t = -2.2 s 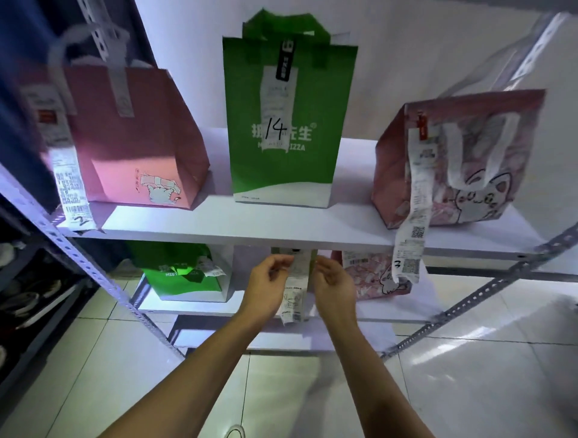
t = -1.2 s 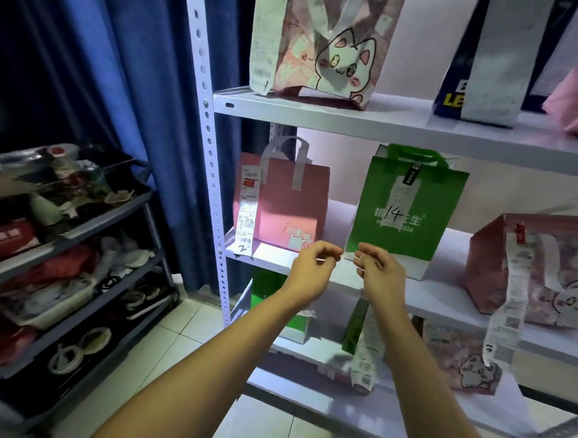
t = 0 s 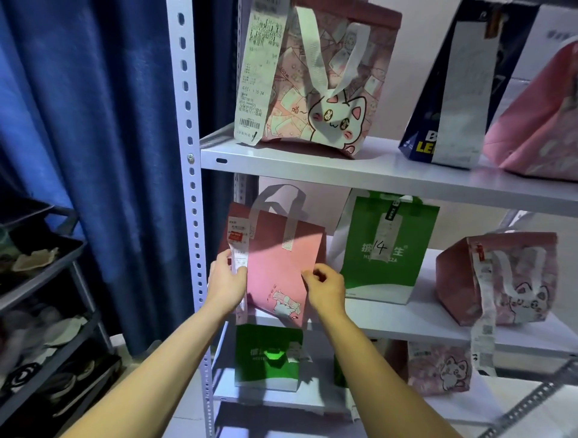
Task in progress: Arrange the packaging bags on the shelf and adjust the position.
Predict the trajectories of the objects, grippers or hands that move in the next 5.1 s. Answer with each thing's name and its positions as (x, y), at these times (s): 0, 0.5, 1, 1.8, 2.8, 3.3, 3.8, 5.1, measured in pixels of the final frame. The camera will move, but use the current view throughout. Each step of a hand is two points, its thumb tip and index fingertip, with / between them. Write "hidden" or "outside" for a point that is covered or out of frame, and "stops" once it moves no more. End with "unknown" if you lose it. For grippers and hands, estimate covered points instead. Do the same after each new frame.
plain pink bag with receipt marked 2: (275, 266) (335, 294) (461, 308) outside outside outside outside (455, 103)
dark blue paper bag with long receipt: (465, 86) (465, 86) (465, 86) (465, 86) (468, 93) (472, 100) (468, 171) (414, 313)
left hand: (240, 268)/(234, 251) (276, 279)/(276, 264) (398, 238)/(398, 213) (461, 76)/(451, 71) (478, 31)/(473, 33) (483, 12)/(482, 21) (466, 63)/(475, 70) (371, 249)/(380, 253)
right hand: (306, 271)/(305, 276) (403, 293)/(395, 297) (563, 313)/(556, 314) outside outside outside outside (517, 209)/(527, 197)

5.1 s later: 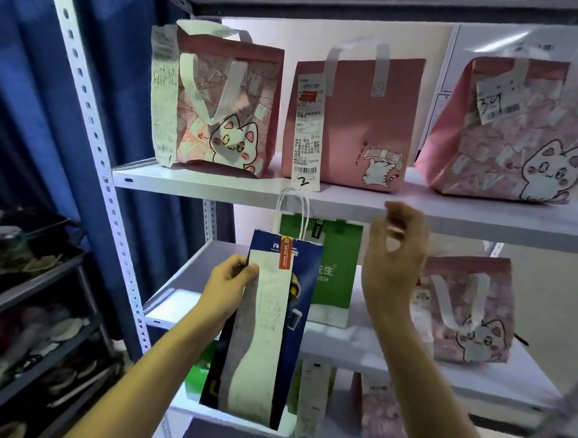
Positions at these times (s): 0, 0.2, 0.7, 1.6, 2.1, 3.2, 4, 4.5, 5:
dark blue paper bag with long receipt: (264, 327) (266, 340) (224, 295) (205, 254) stops
pink cat-pattern bag with long receipt marked 3: (465, 309) (465, 309) (465, 309) (465, 309) (465, 309) (465, 309) (443, 309) (454, 327) (507, 359)
left hand: (254, 264)/(262, 268) (252, 279)/(261, 280) (201, 263)/(203, 252) (176, 259)/(186, 256) (164, 263)/(170, 248) (369, 339)/(379, 332) (415, 312)/(410, 295) (416, 318)/(415, 301) (473, 312)/(480, 295)
right hand: (373, 227)/(381, 215) (312, 294)/(312, 289) (251, 271)/(246, 283) (218, 255)/(211, 258) (217, 267)/(218, 267) (404, 351)/(401, 338) (510, 318)/(518, 310) (521, 315)/(517, 321) outside

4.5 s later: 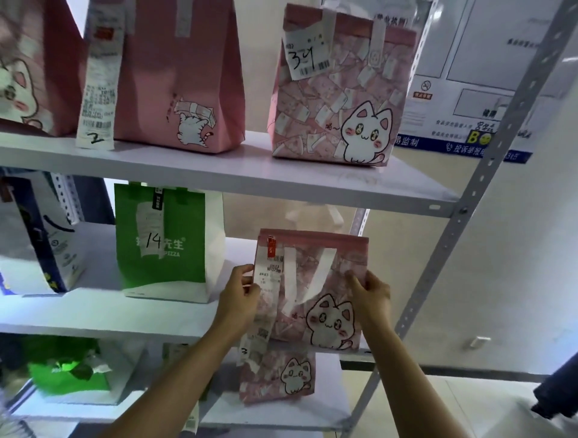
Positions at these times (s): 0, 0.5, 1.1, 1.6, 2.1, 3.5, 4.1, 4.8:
pink cat-pattern bag with long receipt marked 3: (310, 289) (335, 313) (382, 299) (399, 301) (391, 327) (535, 245) (379, 99) (340, 97)
pink cat-pattern bag with label marked 39: (341, 88) (341, 88) (341, 88) (338, 99) (346, 80) (211, 379) (259, 383) (293, 320)
left hand: (254, 284)/(256, 267) (257, 270)/(261, 252) (292, 78)/(279, 66) (312, 59)/(302, 63) (305, 23)/(304, 25) (94, 355)/(111, 340) (194, 339)/(198, 329) (251, 285)/(250, 279)
right hand: (348, 271)/(346, 276) (401, 297)/(391, 301) (461, 286)/(457, 286) (481, 287)/(480, 283) (468, 298)/(461, 300) outside (477, 48)/(466, 59) (396, 64)/(395, 74)

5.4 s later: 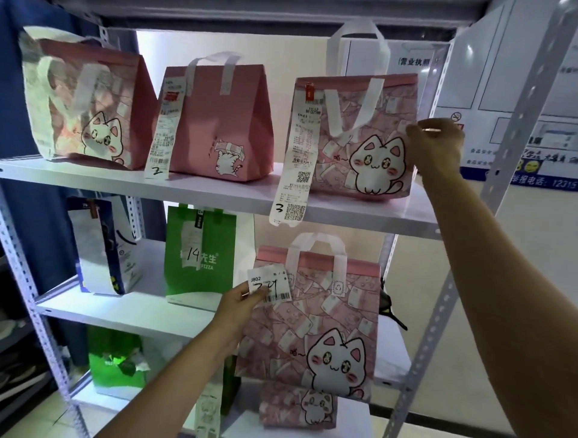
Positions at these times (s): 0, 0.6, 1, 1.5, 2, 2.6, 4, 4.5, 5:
pink cat-pattern bag with label marked 39: (310, 323) (321, 327) (333, 305) (340, 300) (338, 298) (333, 297) (355, 297) (366, 288) (366, 288)
left hand: (269, 287)/(270, 282) (278, 299)/(279, 295) (278, 302)/(284, 296) (287, 327)/(289, 316) (284, 325)/(285, 311) (227, 332)/(239, 318) (279, 328)/(285, 298) (240, 346)/(252, 335) (161, 386)/(175, 375)
right hand: (409, 125)/(417, 124) (368, 317)/(373, 309) (380, 306)/(375, 301) (370, 332)/(372, 328) (367, 334)/(373, 327) (316, 347)/(329, 332) (349, 321)/(377, 315) (313, 344)/(327, 332) (224, 384)/(232, 368)

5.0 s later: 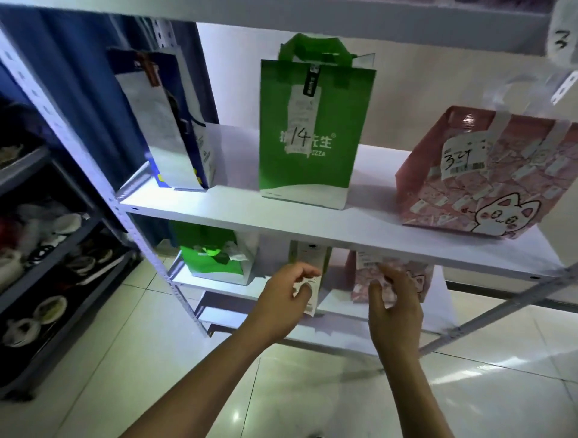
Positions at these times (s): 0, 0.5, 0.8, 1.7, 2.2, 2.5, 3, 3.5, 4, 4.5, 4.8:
left hand: (305, 285)/(321, 275) (205, 347)/(219, 340) (213, 357)/(226, 348) (255, 337)/(263, 322) (249, 305)/(247, 303) (244, 307)/(245, 296) (250, 318)/(249, 300) (273, 327)/(276, 307) (259, 341)/(262, 325) (242, 344)/(244, 329) (230, 345)/(232, 331)
right hand: (373, 283)/(379, 268) (263, 347)/(263, 330) (256, 356)/(256, 338) (279, 313)/(276, 304) (246, 310)/(251, 303) (250, 308)/(251, 295) (256, 326)/(256, 310) (280, 333)/(282, 319) (288, 333)/(290, 321) (274, 336)/(274, 326) (257, 340)/(255, 330)

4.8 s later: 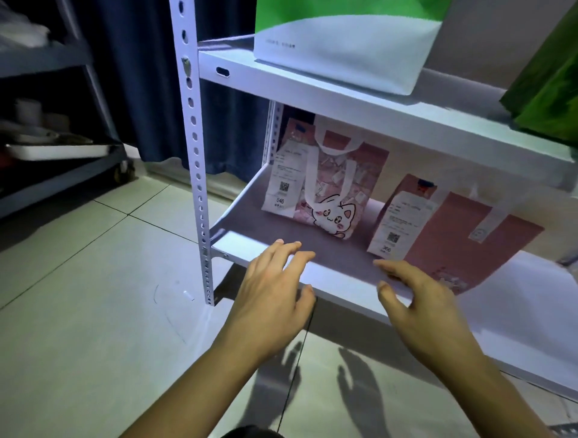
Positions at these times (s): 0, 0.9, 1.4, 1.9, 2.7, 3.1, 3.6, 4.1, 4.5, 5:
pink cat-pattern bag with receipt 046: (325, 179) (325, 179) (309, 202) (297, 248) (203, 155) (197, 153) (190, 198) (206, 259) (211, 294) (197, 249)
green Mister Pizza bag with small barcode label: (348, 34) (348, 34) (348, 34) (348, 34) (348, 34) outside (411, 8) (404, 131) (398, 220) (392, 323)
left hand: (307, 281)/(314, 248) (274, 183)/(268, 167) (256, 181)/(262, 187) (226, 210)/(242, 210) (61, 96)/(100, 99) (56, 90)/(95, 93) (64, 123)/(105, 116) (84, 165)/(126, 162) (121, 219)/(150, 209) (115, 201)/(142, 191)
right hand: (381, 283)/(374, 259) (341, 208)/(362, 204) (358, 230)/(352, 233) (386, 256)/(372, 264) outside outside outside unknown

